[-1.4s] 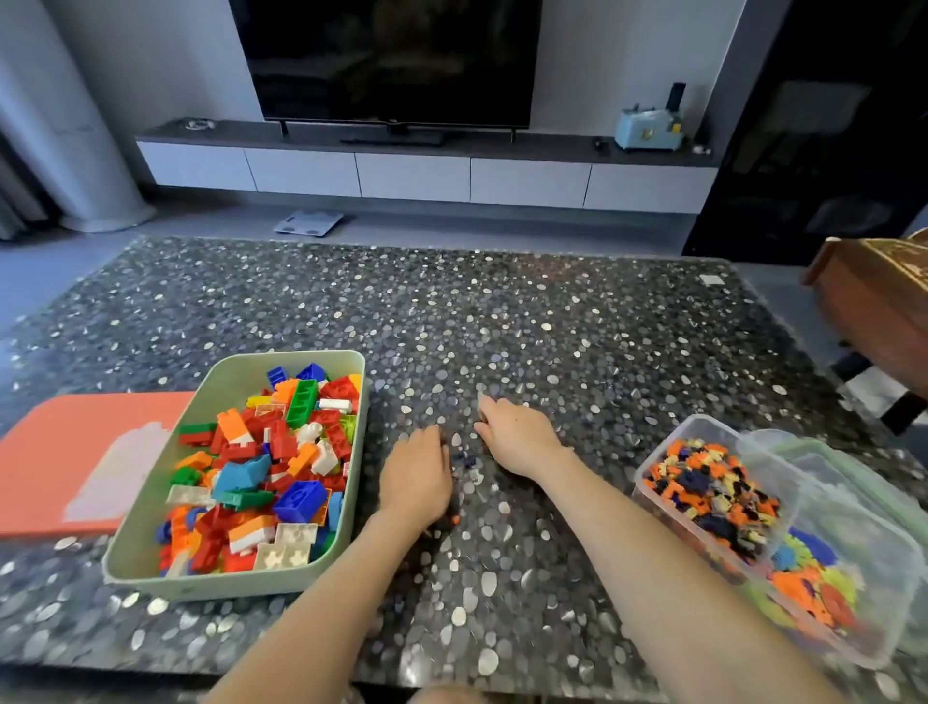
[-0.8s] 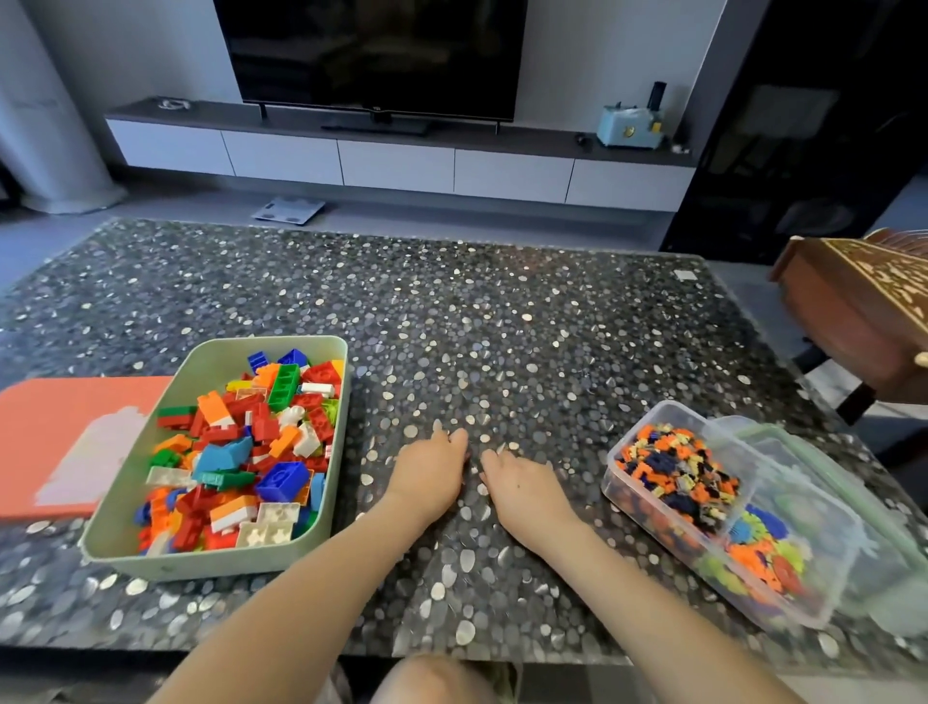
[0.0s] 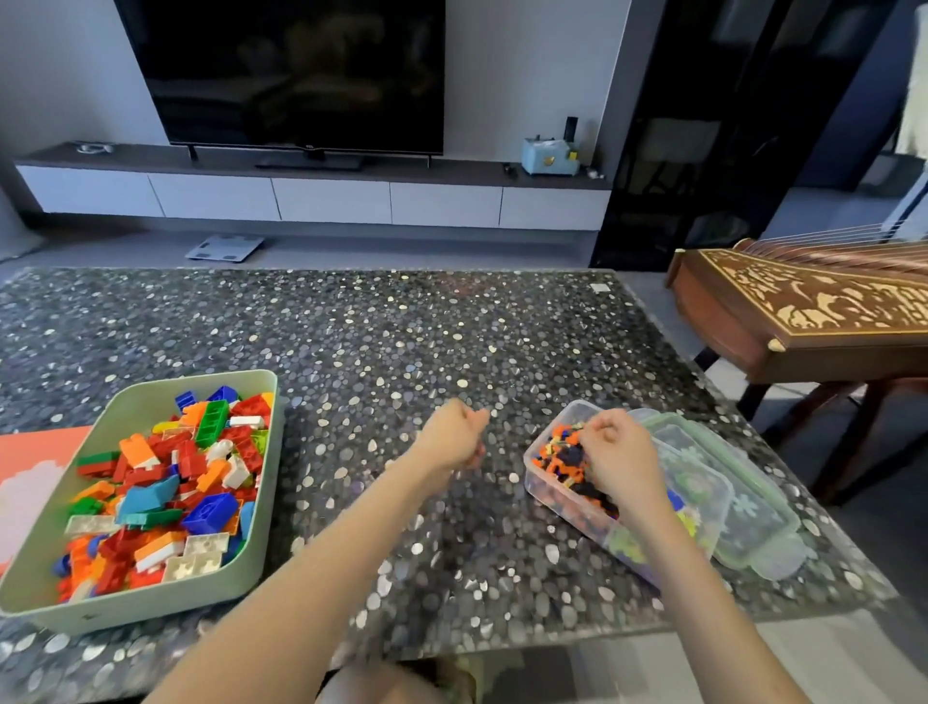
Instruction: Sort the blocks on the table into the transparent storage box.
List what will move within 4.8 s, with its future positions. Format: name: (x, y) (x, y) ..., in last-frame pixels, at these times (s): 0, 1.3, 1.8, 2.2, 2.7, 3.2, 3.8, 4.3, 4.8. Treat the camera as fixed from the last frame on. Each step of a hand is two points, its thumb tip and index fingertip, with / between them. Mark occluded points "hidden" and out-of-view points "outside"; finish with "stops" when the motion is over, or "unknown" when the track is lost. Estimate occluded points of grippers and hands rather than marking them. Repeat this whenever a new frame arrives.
left hand: (481, 411)/(476, 434) (363, 474)/(342, 475) (389, 479)/(364, 450) (365, 480)/(377, 459) (454, 427)/(445, 433) (592, 432)/(589, 432) (406, 444)/(386, 450) (457, 476)/(459, 474) (480, 454)/(479, 458)
right hand: (584, 430)/(579, 438) (422, 456)/(427, 454) (391, 476)/(395, 467) (432, 490)/(418, 477) (571, 426)/(569, 435) (615, 430)/(604, 425) (509, 439)/(505, 452) (471, 481)/(462, 469) (590, 443)/(577, 440)

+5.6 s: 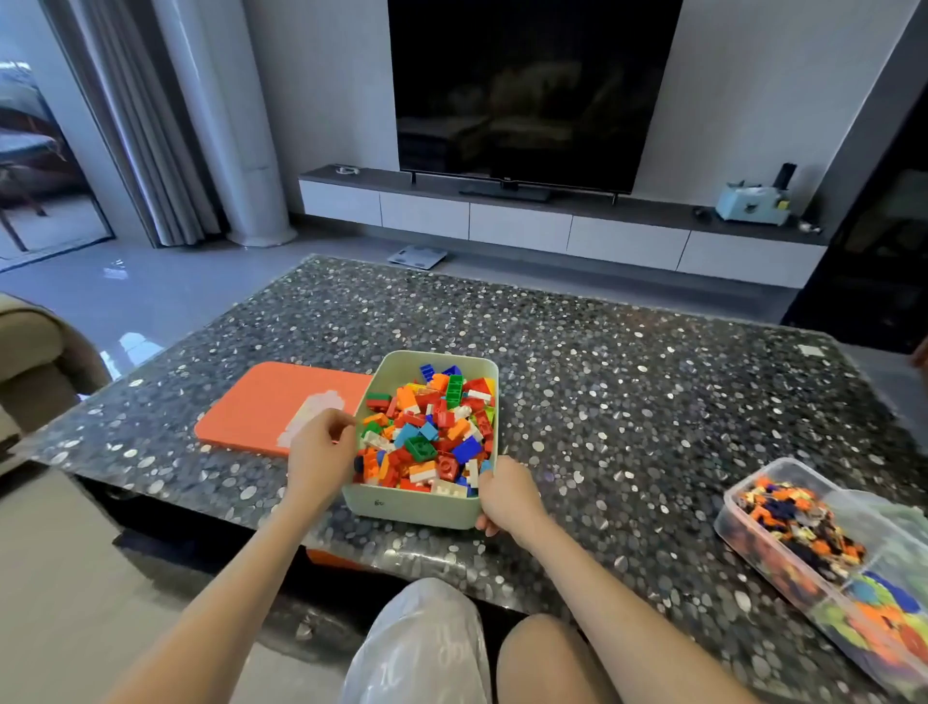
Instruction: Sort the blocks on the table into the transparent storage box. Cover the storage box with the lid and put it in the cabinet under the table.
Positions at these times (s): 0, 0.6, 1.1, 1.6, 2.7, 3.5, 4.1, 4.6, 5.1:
green box of large building blocks: (426, 438) (531, 432) (527, 430) (527, 430) (527, 430) (527, 430) (516, 499) (517, 497) (500, 514)
orange lid: (283, 408) (312, 419) (346, 457) (356, 458) (533, 418) (531, 421) (532, 422) (530, 420) (519, 426)
left hand: (345, 428)/(354, 424) (393, 468)/(376, 450) (325, 482)/(305, 522) (310, 488)/(289, 533) (469, 407)/(458, 409) (466, 422)/(472, 421) (476, 418)/(476, 419) (492, 394)/(491, 411) (491, 398)/(492, 410)
right hand: (488, 468)/(485, 478) (599, 434)/(606, 460) (389, 461)/(389, 443) (371, 460)/(408, 437) (569, 438)/(597, 468) (578, 448)/(569, 463) (594, 433)/(612, 408) (594, 431)/(589, 432) (577, 438)/(575, 447)

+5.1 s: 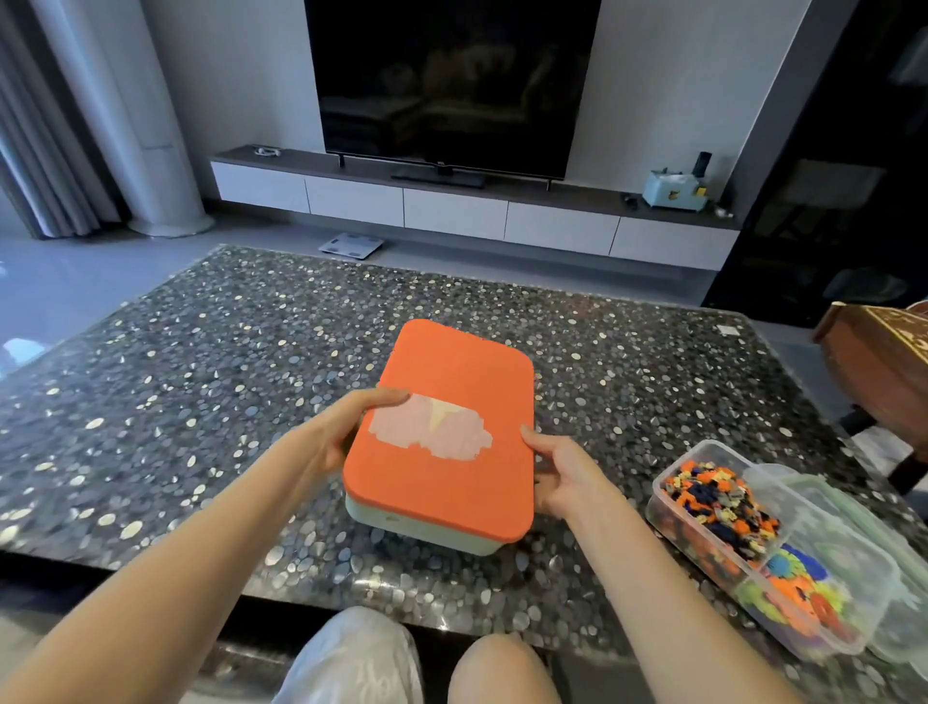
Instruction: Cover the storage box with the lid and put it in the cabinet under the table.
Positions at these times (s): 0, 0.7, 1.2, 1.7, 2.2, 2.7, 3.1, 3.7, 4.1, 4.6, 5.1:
green box of large building blocks: (426, 528) outside outside (61, 667) (114, 625) (134, 595) (87, 616) (150, 602) stops
orange lid: (447, 428) outside outside (78, 589) (122, 572) (132, 557) (96, 576) (133, 581) stops
transparent divided storage box: (768, 549) (768, 549) (768, 549) (768, 549) (768, 549) (768, 549) (768, 549) (768, 549) (765, 547) (629, 501) (611, 506)
clear green-rimmed lid with flower print: (858, 549) (858, 549) (858, 549) (858, 549) (858, 549) (858, 549) (858, 549) (858, 549) (858, 549) (826, 553) (824, 557)
left hand: (414, 401)/(418, 413) outside outside (31, 611)/(57, 614) (100, 582)/(117, 604) (108, 553)/(118, 578) (52, 610)/(59, 626) (451, 476)/(451, 491) (698, 540)/(671, 543) (611, 485)/(589, 451) (591, 501)/(551, 446)
right hand: (508, 437)/(506, 447) (184, 476)/(206, 484) (4, 621)/outside (60, 564)/(56, 587) (84, 538)/(81, 560) (85, 528)/(79, 549) (104, 539)/(96, 556) (636, 534)/(622, 545) (835, 601)/(858, 603) (776, 541)/(796, 542) (832, 601)/(814, 571)

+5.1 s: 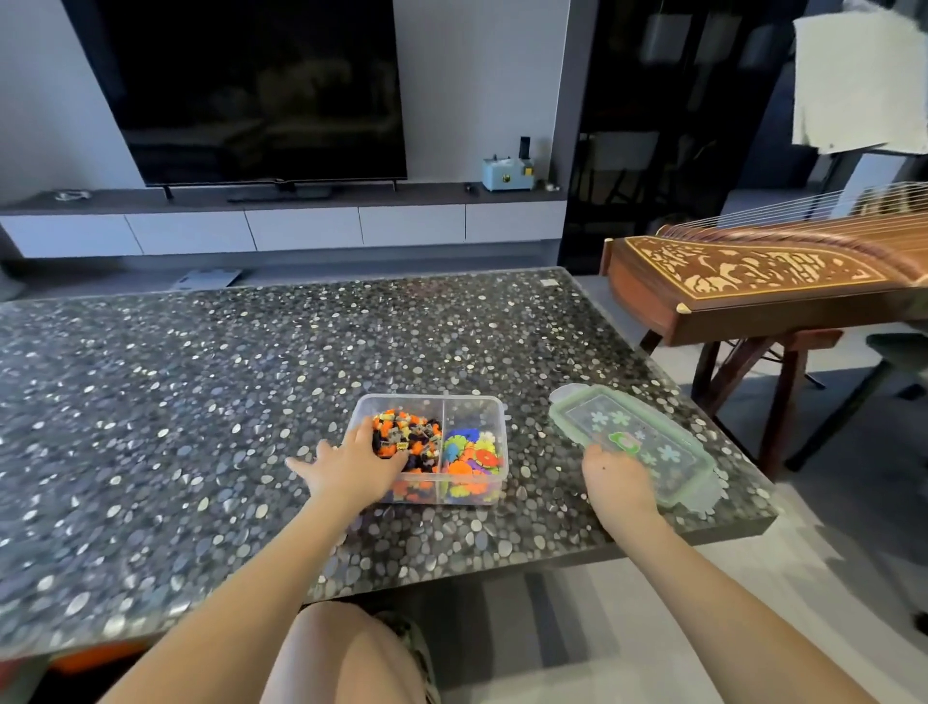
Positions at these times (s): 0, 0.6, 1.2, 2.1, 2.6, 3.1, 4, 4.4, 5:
transparent divided storage box: (432, 449) (333, 469) (337, 476) (346, 476) (346, 476) (346, 474) (344, 472) (327, 471) (331, 490)
clear green-rimmed lid with flower print: (635, 444) (396, 410) (345, 441) (352, 452) (352, 453) (348, 453) (346, 453) (328, 457) (328, 473)
left hand: (408, 449)/(371, 412) (265, 428)/(259, 426) (248, 452)/(253, 453) (259, 459)/(251, 469) (258, 465)/(247, 470) (248, 452)/(231, 471) (258, 461)/(252, 478) (282, 449)/(243, 480) (253, 509)/(250, 454)
right hand: (607, 468)/(597, 451) (411, 462)/(392, 430) (405, 422)/(408, 415) (415, 418)/(434, 402) (414, 419)/(435, 404) (414, 421)/(448, 448) (407, 426)/(435, 447) (375, 409)/(398, 395) (362, 430)/(396, 455)

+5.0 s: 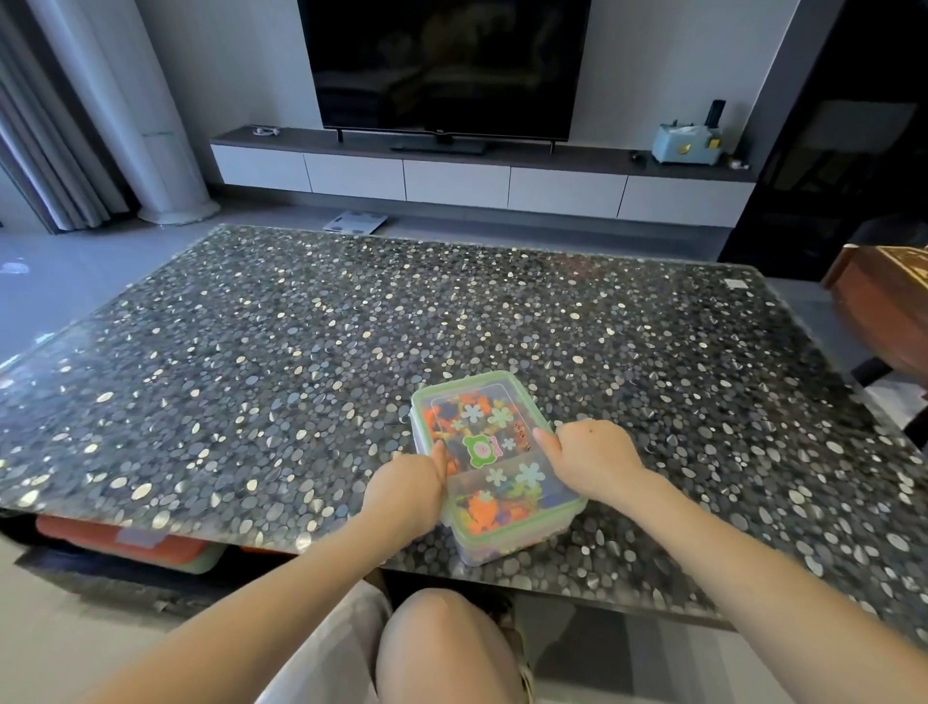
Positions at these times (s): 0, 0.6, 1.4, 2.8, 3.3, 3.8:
transparent divided storage box: (496, 473) (495, 473) (495, 461) outside (66, 560) (100, 528)
clear green-rimmed lid with flower print: (493, 454) (493, 456) (493, 446) outside (52, 547) (93, 515)
left hand: (424, 473)/(423, 416) (420, 476)/(423, 413) (443, 431)/(431, 492) outside (53, 567)/(59, 569) (94, 519)/(115, 521)
right hand: (536, 421)/(571, 457) (536, 420)/(568, 464) (542, 424)/(570, 477) (47, 541)/(83, 568) (77, 511)/(100, 533) (104, 485)/(121, 509)

